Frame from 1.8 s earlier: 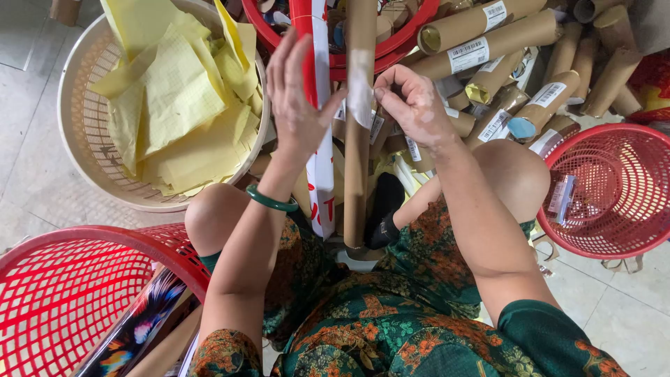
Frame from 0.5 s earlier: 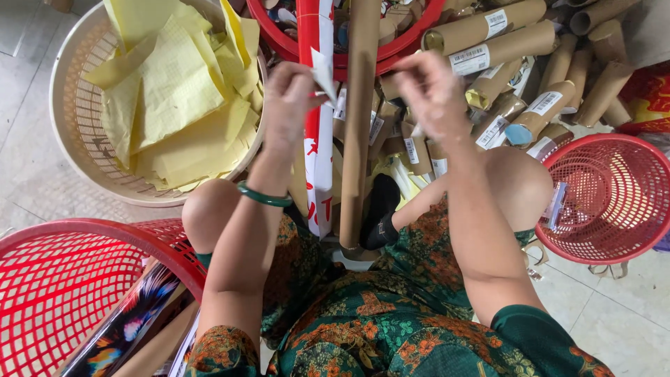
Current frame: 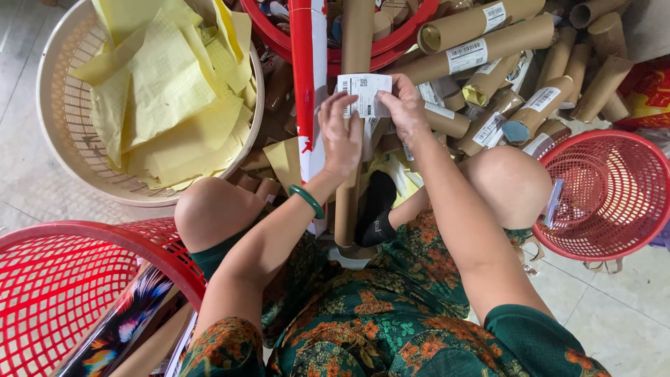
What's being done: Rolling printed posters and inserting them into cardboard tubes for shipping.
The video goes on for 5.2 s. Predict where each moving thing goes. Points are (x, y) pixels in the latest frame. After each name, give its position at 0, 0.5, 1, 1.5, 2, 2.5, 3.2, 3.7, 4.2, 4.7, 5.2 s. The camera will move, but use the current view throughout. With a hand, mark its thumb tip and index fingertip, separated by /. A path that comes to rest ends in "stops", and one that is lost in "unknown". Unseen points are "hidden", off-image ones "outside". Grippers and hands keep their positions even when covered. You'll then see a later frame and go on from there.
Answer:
red and white printed poster: (310, 99) (310, 99) (310, 99) (310, 99) (332, 90) (350, 82) (352, 63) (295, 53) (307, 95) (280, 82) (269, 95)
long brown cardboard tube: (353, 120) (351, 120) (358, 120) (368, 111) (327, 112) stops
white barcode shipping label: (363, 95) (367, 94) (360, 93) (374, 90) (346, 113) stops
left hand: (353, 113)/(354, 98) (370, 134)/(347, 97) (372, 133)/(340, 101) (364, 105)/(355, 73) (341, 102)/(315, 70) (363, 126)/(332, 74) (347, 135)/(327, 83) (320, 87)/(296, 43) (247, 2)/(283, 3) (245, 35)/(289, 35) (223, 39)/(287, 28)
right hand: (379, 91)/(382, 80) (381, 94)/(385, 83) (361, 103)/(383, 68) (361, 86)/(371, 71) (356, 67)/(375, 22) (388, 31)/(392, 34) outside outside (313, 120)/(316, 77) (345, 141)/(345, 131) (349, 158)/(352, 156)

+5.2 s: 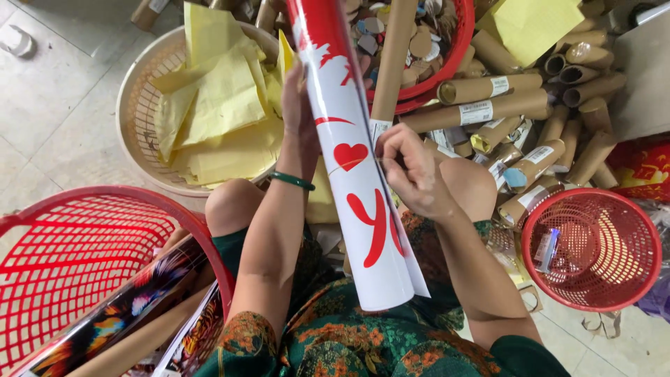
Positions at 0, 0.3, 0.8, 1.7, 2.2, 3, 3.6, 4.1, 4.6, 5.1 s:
red and white printed poster: (335, 94) (294, 71) (303, 79) (326, 83) (310, 50) (299, 62) (287, 57) (296, 54) (304, 51) (296, 45)
left hand: (296, 49)/(346, 49) (252, 41)/(301, 30) (254, 42)/(281, 36) (283, 40)/(304, 38) (261, 24)/(288, 11) (238, 27)/(267, 8) outside outside outside outside
right hand: (385, 163)/(388, 162) (416, 185)/(426, 185) (433, 87)/(433, 62) (409, 171)/(409, 166) (468, 179)/(465, 174) (428, 195)/(420, 192) (397, 193)/(393, 184) (389, 184)/(391, 166) (380, 195)/(382, 172) (375, 208)/(377, 156)

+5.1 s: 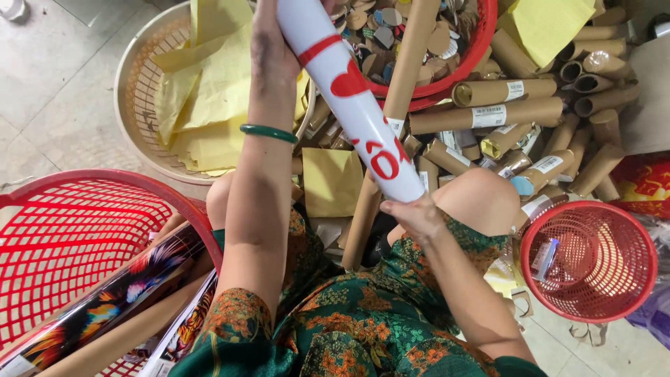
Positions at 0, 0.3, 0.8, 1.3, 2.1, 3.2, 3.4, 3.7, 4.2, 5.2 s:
red and white printed poster: (314, 40) (317, 39) (346, 40) (349, 48) (339, 52) outside (387, 3) (398, 74) (387, 80) (392, 14)
right hand: (381, 210)/(386, 158) (395, 187)/(395, 168) (400, 222)/(402, 186) (392, 215)/(404, 169) (430, 162)/(431, 152) (379, 92)/(420, 16) (365, 47)/outside (379, 60)/(390, 22) (375, 102)/(391, 62) (467, 228)/(478, 210)

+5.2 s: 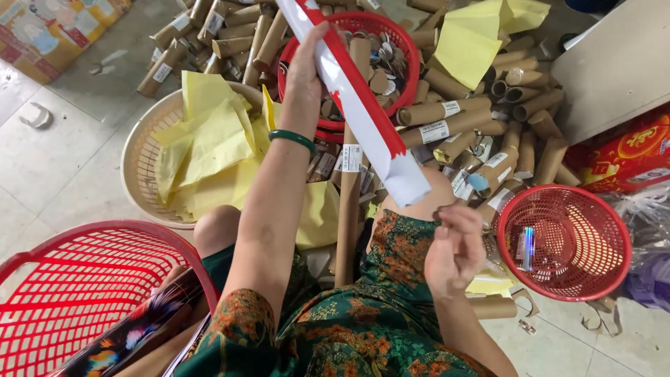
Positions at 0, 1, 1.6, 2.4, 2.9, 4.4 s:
red and white printed poster: (337, 65) (327, 70) (310, 93) (311, 111) (294, 130) (263, 138)
small folded yellow paper: (318, 215) (318, 215) (318, 215) (318, 215) (318, 215) (321, 196)
left hand: (328, 23)/(333, 27) (335, 51)/(323, 45) (305, 64)/(306, 61) (305, 106)/(302, 89) (273, 105)/(270, 92) (261, 136)/(247, 115)
right hand: (433, 226)/(437, 208) (358, 224)/(370, 193) (349, 226)/(355, 191) (327, 120)/(331, 87) (294, 153)/(294, 121) (329, 148)/(321, 145)

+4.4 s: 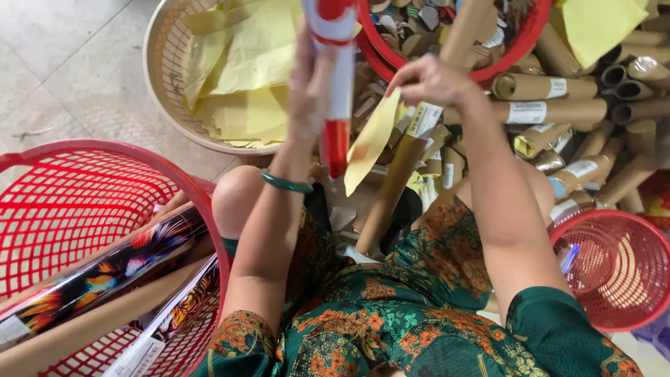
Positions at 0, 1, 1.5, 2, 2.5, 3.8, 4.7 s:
red and white printed poster: (335, 52) (275, 79) (273, 82) (277, 72) (340, 76) outside (403, 6)
small folded yellow paper: (373, 140) (351, 155) stops
large yellow backing sheet: hidden (344, 39) (352, 42) (353, 79) (372, 86) (465, 50) (496, 27)
left hand: (334, 48)/(323, 14) (284, 103)/(263, 86) (282, 99)/(260, 92) (288, 90)/(267, 80) (334, 91)/(328, 73) (371, 1)/outside (386, 15)/outside
right hand: (399, 85)/(390, 79) (333, 87)/(340, 86) (335, 95)/(338, 98) (381, 78)/(386, 61) (390, 100)/(387, 89) (502, 26)/(533, 39) (456, 66)/(469, 67)

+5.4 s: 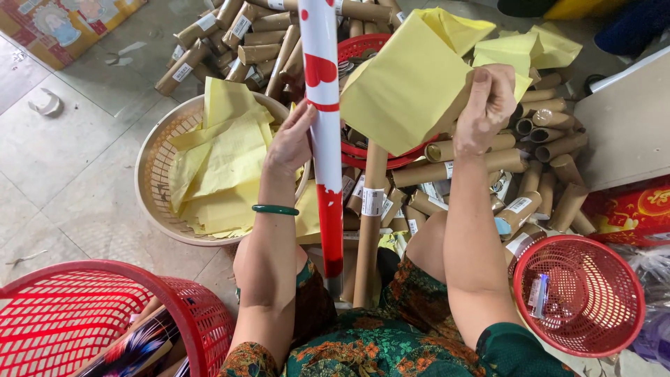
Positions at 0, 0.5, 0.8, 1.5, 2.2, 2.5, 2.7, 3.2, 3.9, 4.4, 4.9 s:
red and white printed poster: (323, 105) (321, 109) (346, 127) (323, 107) (374, 104) (380, 111) (390, 125) (415, 119) (442, 146) (428, 146) (415, 133)
large yellow backing sheet: (410, 82) (380, 86) (388, 101) (404, 87) (443, 49) (459, 45) (482, 57) (446, 67) (472, 82) (445, 73) (487, 73)
left hand: (309, 105)/(323, 95) (306, 112)/(320, 97) (328, 139)/(341, 116) (311, 112)/(323, 92) (365, 117)/(364, 89) (370, 122)/(370, 95) (377, 132)/(382, 109) (396, 135)/(397, 102) (439, 154)/(423, 79) (434, 159)/(412, 100) (417, 139)/(411, 116)
right hand: (479, 70)/(467, 82) (467, 71)/(455, 57) (437, 66)/(433, 58) (469, 63)/(453, 72) (537, 21)/outside (523, 36)/(471, 4) (518, 49)/(482, 19) (502, 60)/(506, 32) (534, 73)/(534, 44) (512, 77)/(514, 34) (464, 94)/(459, 67)

